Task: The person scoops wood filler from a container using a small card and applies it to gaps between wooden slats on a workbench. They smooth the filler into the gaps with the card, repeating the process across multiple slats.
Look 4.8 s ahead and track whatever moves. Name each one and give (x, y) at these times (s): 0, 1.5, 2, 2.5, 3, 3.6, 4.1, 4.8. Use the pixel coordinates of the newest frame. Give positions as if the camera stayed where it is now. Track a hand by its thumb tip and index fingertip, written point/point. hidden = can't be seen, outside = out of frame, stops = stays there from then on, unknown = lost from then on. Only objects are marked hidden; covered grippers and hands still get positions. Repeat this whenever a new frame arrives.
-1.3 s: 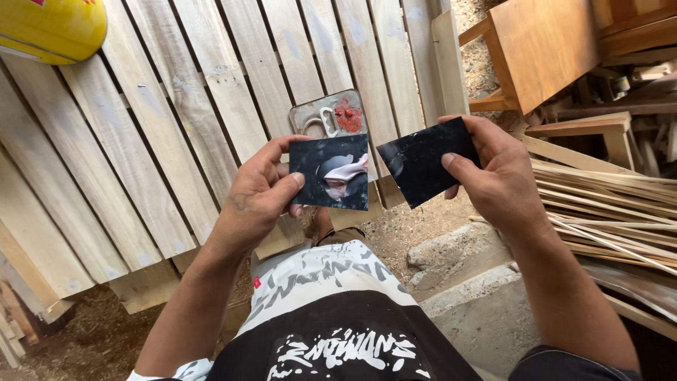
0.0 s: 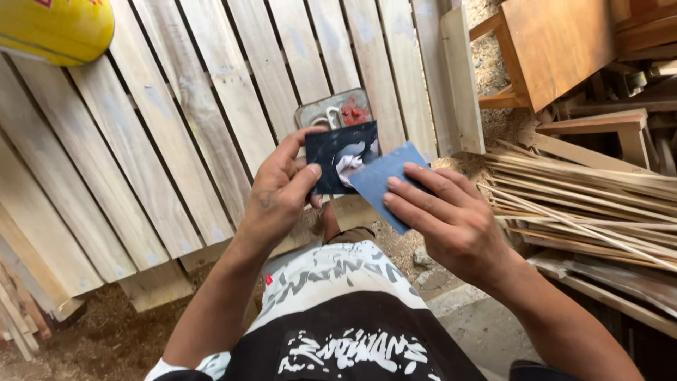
dark card with pink filler blob: (341, 159) (355, 143) (350, 141) (349, 142) (341, 141) (344, 151) (368, 167) (344, 170)
dark blue spreader card: (391, 185) (400, 170) (394, 157) (400, 154) (390, 163) (388, 177) (436, 176) (449, 174)
left hand: (318, 162)/(327, 126) (334, 167)/(333, 124) (329, 160)/(334, 122) (328, 161)/(333, 121) (317, 155)/(326, 116) (320, 164)/(326, 128) (340, 169)/(345, 132) (311, 166)/(326, 133)
right hand: (411, 202)/(390, 195) (411, 175)/(402, 166) (412, 182)/(397, 168) (412, 176)/(400, 165) (393, 180)/(383, 168) (406, 201)/(388, 188) (446, 195)/(434, 183) (469, 177)/(468, 150)

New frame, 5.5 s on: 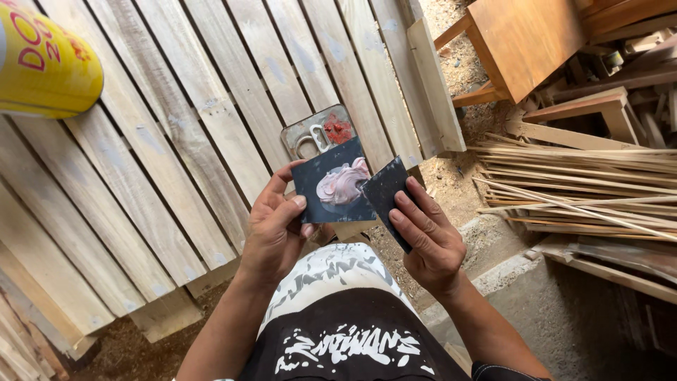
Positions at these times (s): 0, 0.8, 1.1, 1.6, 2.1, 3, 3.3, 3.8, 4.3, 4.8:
dark card with pink filler blob: (331, 183) (318, 189) (325, 200) (325, 191) (330, 176) (393, 183) (354, 182) (203, 192) (161, 178) (165, 180)
dark blue spreader card: (391, 200) (434, 186) (418, 165) (400, 191) (375, 195) (437, 188) (394, 200) (248, 208) (257, 119) (224, 91)
left hand: (303, 200)/(304, 166) (284, 195)/(292, 158) (291, 201)/(303, 165) (296, 195)/(306, 159) (308, 187)/(313, 152) (379, 202)/(367, 173) (341, 198)/(331, 169) (183, 206)/(184, 177) (135, 188)/(141, 164) (140, 190)/(146, 169)
right hand: (396, 217)/(390, 207) (453, 185)/(451, 151) (436, 165)/(423, 128) (412, 189)/(403, 157) (395, 220)/(375, 205) (460, 198)/(451, 185) (414, 207)/(401, 196) (261, 207)/(251, 195) (262, 122)/(263, 108) (231, 111)/(223, 82)

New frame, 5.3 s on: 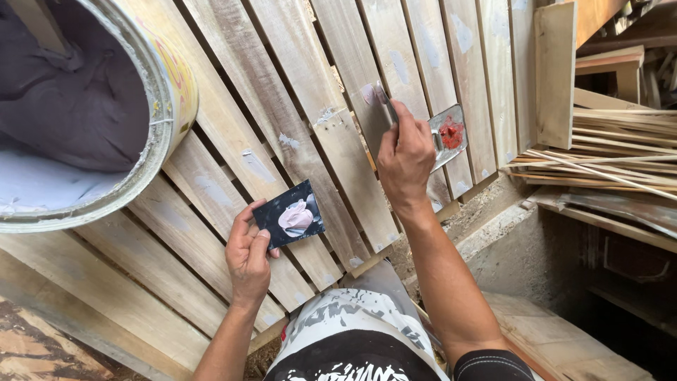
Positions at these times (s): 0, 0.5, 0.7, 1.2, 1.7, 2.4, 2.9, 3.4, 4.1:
dark card with pink filler blob: (290, 216) (290, 216) (289, 216) (288, 217) (280, 235) (283, 237) (297, 231) (290, 238) (285, 237)
dark blue spreader card: (387, 108) (367, 114) (368, 123) (347, 128) (328, 140) (340, 124) (357, 147) (344, 160) (351, 139)
left hand: (264, 235)/(264, 205) (265, 235)/(263, 205) (265, 233)/(263, 203) (263, 235)/(260, 205) (254, 254)/(252, 224) (258, 257)/(253, 228) (274, 252)/(272, 224) (267, 254)/(263, 224) (259, 254)/(256, 225)
right hand: (396, 127)/(394, 102) (377, 138)/(369, 112) (387, 140)/(379, 119) (360, 147)/(356, 121) (337, 166)/(326, 138) (354, 142)/(337, 125) (365, 157)/(353, 144) (354, 174)/(341, 155) (362, 153)/(357, 133)

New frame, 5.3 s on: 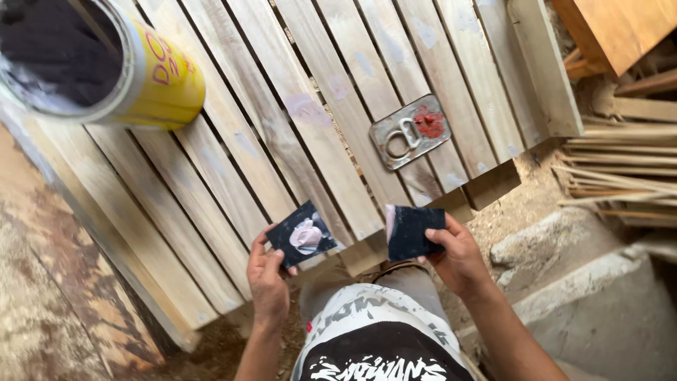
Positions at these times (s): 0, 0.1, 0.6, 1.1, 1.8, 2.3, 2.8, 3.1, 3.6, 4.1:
dark card with pink filler blob: (301, 234) (311, 246) (291, 237) (267, 221) (296, 214) (554, 242) (590, 249) (574, 233) (578, 223) (644, 153)
dark blue spreader card: (415, 233) (421, 218) (372, 139) (359, 117) (377, 109) outside outside outside hidden hidden
left hand: (280, 251)/(276, 226) (292, 266)/(286, 244) (273, 258)/(267, 235) (246, 239)/(244, 217) (275, 233)/(271, 208) (532, 250)/(530, 230) (567, 260)/(562, 247) (548, 248)/(544, 236) (566, 248)/(557, 243) (633, 183)/(619, 175)
right hand: (429, 230)/(421, 217) (433, 217)/(425, 204) (379, 133)/(377, 126) (366, 109)/(363, 104) (390, 106)/(382, 92) outside outside outside (599, 156)/(570, 158) outside/(643, 168)

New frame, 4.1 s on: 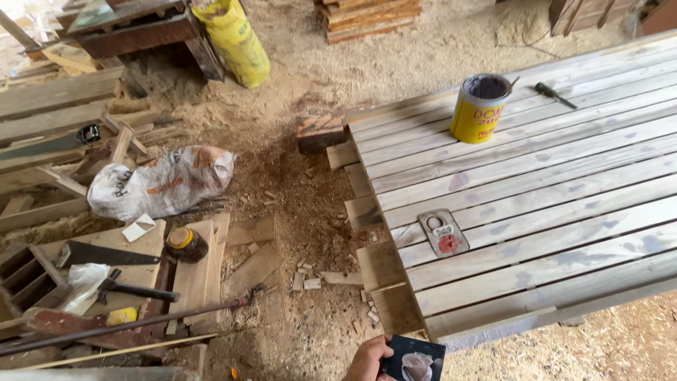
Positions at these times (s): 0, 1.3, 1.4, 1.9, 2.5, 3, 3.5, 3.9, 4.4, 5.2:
dark card with pink filler blob: (414, 361) (414, 324) (461, 326) (660, 351) outside outside (641, 144) (608, 127) stops
dark blue spreader card: hidden (546, 342) (618, 367) outside outside outside outside (626, 81) (622, 84) (612, 78)
left hand: (390, 345)/(396, 340) (390, 320)/(395, 316) (436, 319)/(442, 316) (631, 336)/(631, 329) outside outside (631, 151)/(631, 148) (598, 133)/(598, 129) (597, 138)/(596, 134) (597, 138)/(594, 134)
right hand: (418, 326)/(410, 316) (572, 351)/(558, 331) outside/(632, 366) outside outside outside outside (629, 86)/(620, 81) (626, 85)/(618, 86) (612, 77)/(609, 80)

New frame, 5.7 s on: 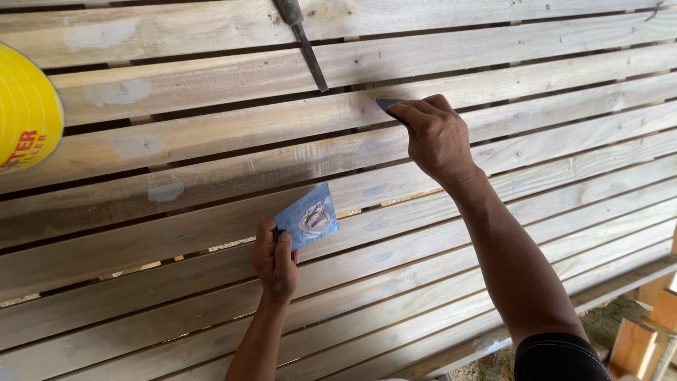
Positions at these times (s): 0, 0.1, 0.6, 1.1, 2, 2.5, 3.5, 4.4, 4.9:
dark blue spreader card: (390, 107) (393, 117) (369, 70) (361, 67) (364, 26) (361, 30) outside outside outside
left hand: (284, 235)/(288, 223) (283, 233)/(288, 221) (282, 233)/(285, 221) (283, 233)/(287, 222) (283, 230)/(287, 215) (287, 222)/(289, 209) (288, 236)/(288, 221) stops
right hand: (399, 112)/(391, 108) (401, 116)/(395, 114) (373, 73)/(366, 66) (369, 65)/(363, 63) (379, 18)/(368, 17) (377, 26)/(362, 18) outside outside outside

